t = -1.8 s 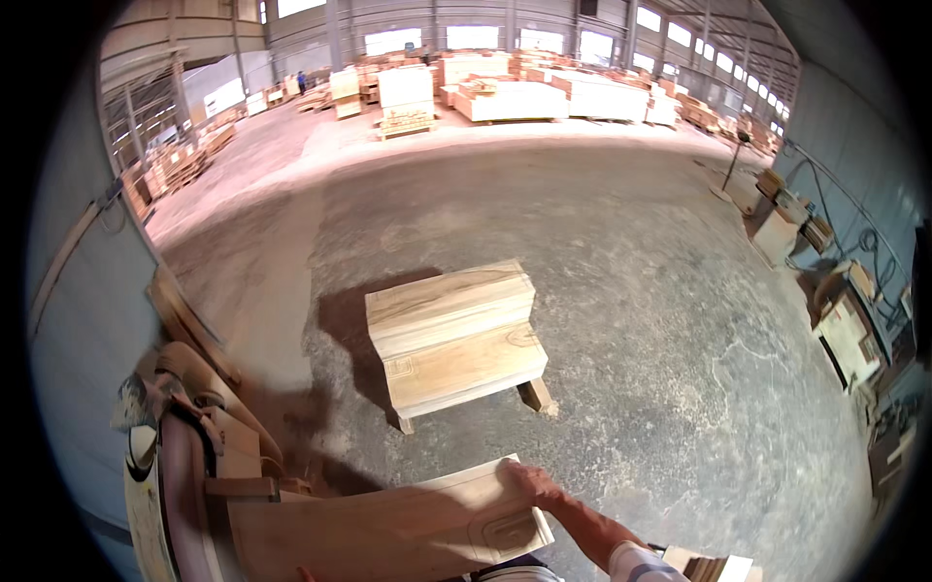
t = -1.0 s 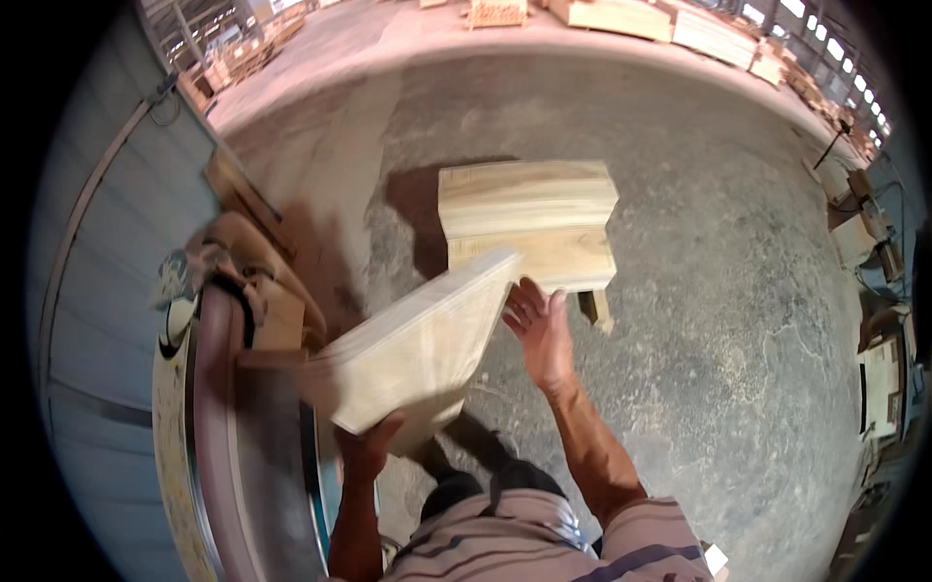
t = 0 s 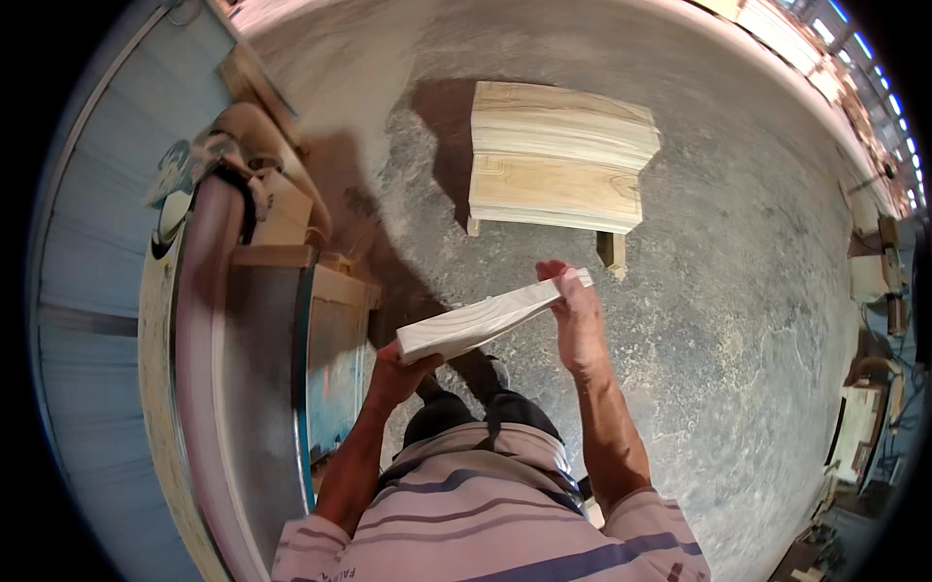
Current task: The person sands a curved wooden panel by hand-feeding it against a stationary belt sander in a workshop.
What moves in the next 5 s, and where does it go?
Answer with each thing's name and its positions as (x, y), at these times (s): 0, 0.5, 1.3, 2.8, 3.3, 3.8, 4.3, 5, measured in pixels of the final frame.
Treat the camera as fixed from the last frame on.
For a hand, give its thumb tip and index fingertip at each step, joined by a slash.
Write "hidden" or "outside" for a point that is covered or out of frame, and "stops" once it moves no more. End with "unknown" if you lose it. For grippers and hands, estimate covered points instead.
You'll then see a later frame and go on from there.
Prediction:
carved wooden panel: (488, 319) (500, 306) (386, 328) (365, 320) (377, 322) (381, 324) (374, 325) (376, 317)
left hand: (441, 359)/(436, 336) (447, 352)/(438, 332) (304, 364)/(318, 342) (330, 339)/(337, 336) (327, 342)/(334, 336) (344, 343)/(349, 341) (331, 342)/(341, 341) (325, 343)/(333, 338)
right hand: (570, 274)/(552, 264) (629, 254)/(582, 236) (631, 284)/(609, 282) (549, 309)/(536, 298) (536, 306)/(522, 308) (555, 307)/(534, 305) (545, 302)/(530, 304) (534, 312)/(522, 313)

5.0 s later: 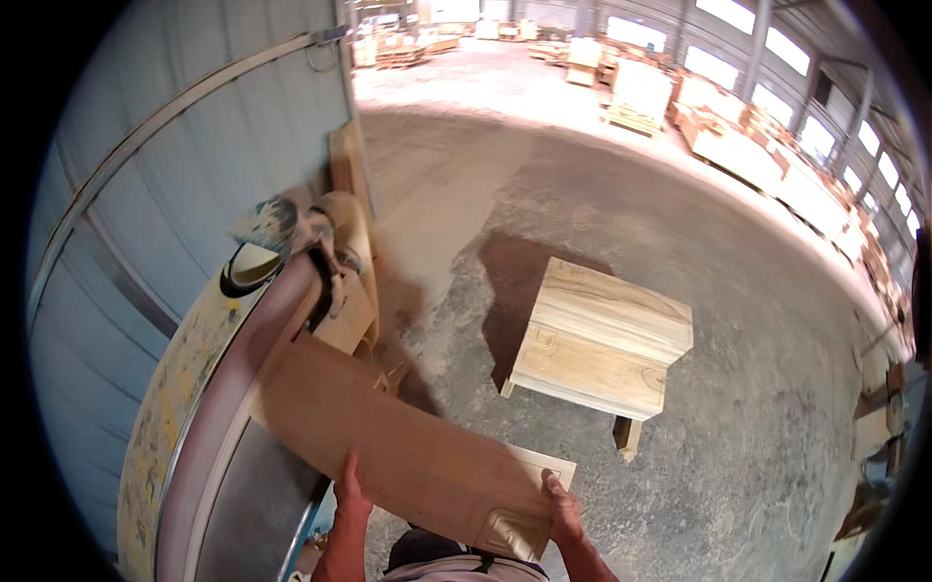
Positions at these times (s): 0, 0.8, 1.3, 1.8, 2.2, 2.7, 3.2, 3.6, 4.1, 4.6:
carved wooden panel: (408, 451) (425, 463) (417, 379) (482, 237) (613, 473) (475, 509) (433, 494) (421, 481) (410, 457) (399, 453)
left hand: (350, 455)/(355, 452) (346, 457)/(362, 449) (316, 401)/(338, 365) (360, 380)/(368, 360) (542, 470)/(517, 456) (533, 498)/(499, 469) (472, 450)/(451, 432) (365, 504)/(359, 512) (376, 466)/(380, 468) (366, 460)/(369, 462)
right hand: (551, 481)/(539, 480) (572, 480)/(558, 489) (614, 489)/(595, 481) (610, 503)/(607, 495) (798, 505)/(801, 472) (707, 504)/(692, 488) (624, 486)/(608, 480) (610, 475)/(594, 470) (585, 464)/(563, 459) (571, 460)/(549, 456)

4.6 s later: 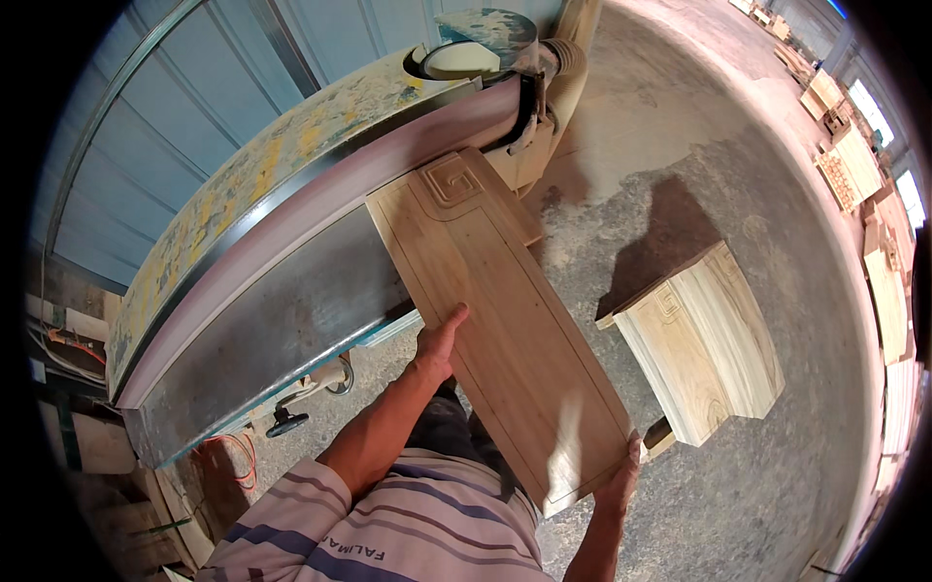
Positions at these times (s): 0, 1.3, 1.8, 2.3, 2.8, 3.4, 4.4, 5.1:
carved wooden panel: (502, 323) (503, 324) (510, 332) (501, 325) (501, 334) (503, 333) (502, 335) (531, 378)
left hand: (464, 309)/(461, 310) (461, 303)/(459, 307) (473, 320)/(468, 319) (460, 308)/(458, 309) (449, 305)/(457, 305) (447, 302)/(455, 304) (446, 293)/(460, 294) (431, 294)/(446, 290)
right hand: (642, 441)/(624, 421) (640, 435)/(622, 418) (646, 453)/(630, 429) (638, 439)/(621, 422) (634, 437)/(615, 423) (626, 439)/(611, 425) (607, 428)/(600, 420) (643, 487)/(622, 483)

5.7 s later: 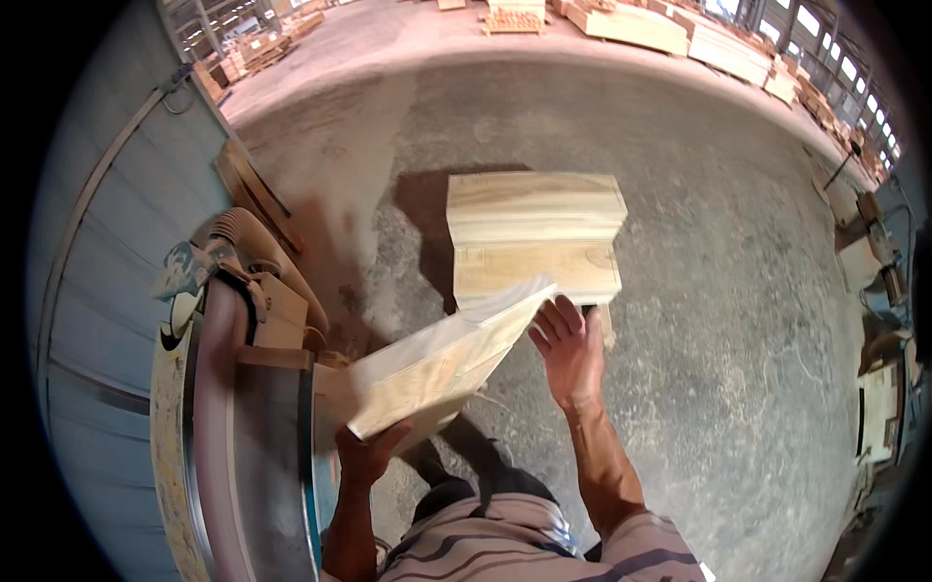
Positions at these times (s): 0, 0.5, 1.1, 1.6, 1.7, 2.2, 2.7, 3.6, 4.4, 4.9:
carved wooden panel: (437, 364) (455, 408) (469, 415) (451, 409) (427, 399) (345, 391) (401, 443) (365, 420) stops
left hand: (407, 424)/(393, 406) (422, 449)/(411, 429) (434, 452)/(424, 440) (413, 453)/(403, 437) (403, 444)/(395, 432) (266, 447)/(277, 423) (317, 464)/(330, 448) (326, 435)/(339, 432) (318, 433)/(331, 431) (318, 435)/(331, 432)
right hand: (603, 313)/(555, 299) (547, 348)/(522, 348) (464, 450)/(455, 414) (574, 381)/(589, 356) (576, 384)/(590, 369) (591, 375)/(574, 378) (594, 370)/(579, 367) (526, 369)/(508, 367) (513, 370)/(503, 372) (516, 371)/(503, 372)

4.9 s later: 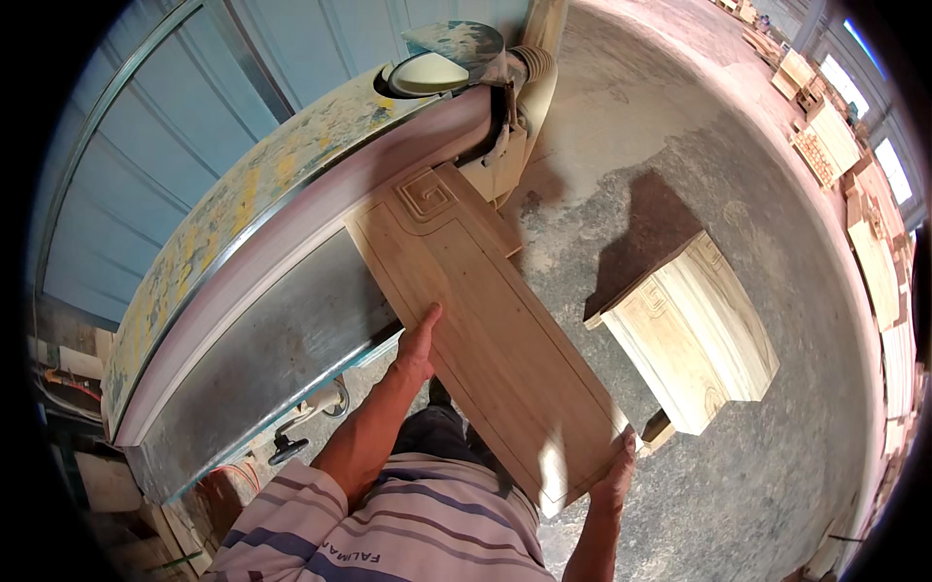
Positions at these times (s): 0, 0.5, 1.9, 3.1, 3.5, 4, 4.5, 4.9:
carved wooden panel: (488, 335) (488, 335) (490, 337) (498, 342) (539, 253) (643, 372) (598, 413) (622, 435)
left hand: (438, 307)/(441, 308) (436, 303)/(441, 306) (431, 306)/(444, 304) (431, 298)/(442, 298) (469, 301)/(479, 277) (597, 402)/(602, 370) (543, 409)/(543, 386) (551, 408)/(572, 385)
right hand: (634, 437)/(621, 423) (635, 435)/(619, 420) (627, 439)/(611, 425) (620, 436)/(606, 432) (650, 449)/(627, 445) (624, 464)/(613, 453) (679, 507)/(691, 491) (565, 437)/(637, 422)

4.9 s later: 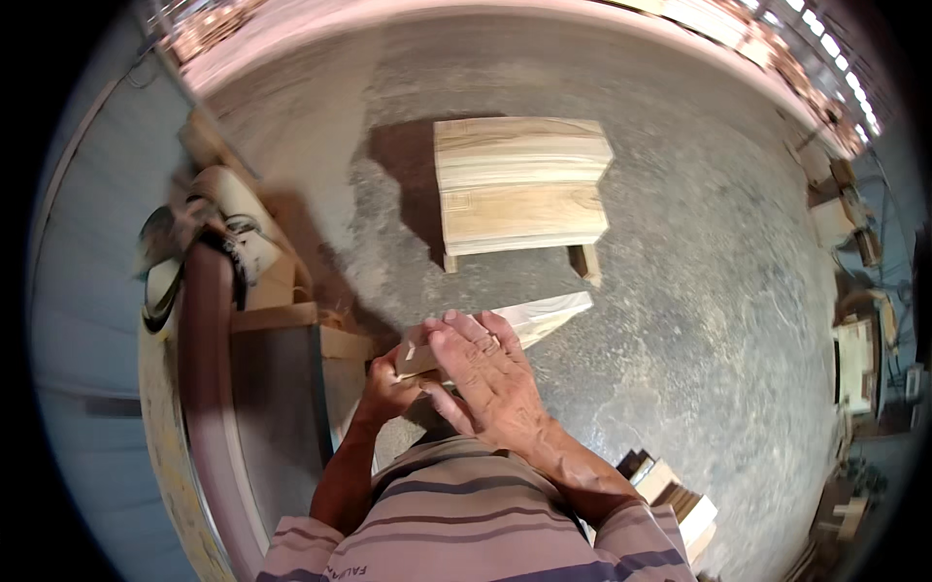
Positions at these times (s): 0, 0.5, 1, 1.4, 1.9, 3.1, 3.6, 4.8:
carved wooden panel: (488, 332) (491, 357) (458, 339) (483, 329) (407, 214) (421, 383) (400, 379) (373, 375)
left hand: (436, 372)/(430, 342) (427, 379)/(428, 349) (417, 368)/(416, 342) (433, 362)/(430, 342) (352, 301)/(332, 266) (319, 421)/(326, 405) (361, 405)/(365, 396) (333, 399)/(341, 393)
right hand: (438, 389)/(445, 329) (578, 354)/(580, 322) (541, 334)/(549, 294) (567, 318)/(570, 281) (610, 260)/(613, 244) (609, 297)/(592, 294) (562, 301)/(551, 302) (537, 312)/(520, 312)

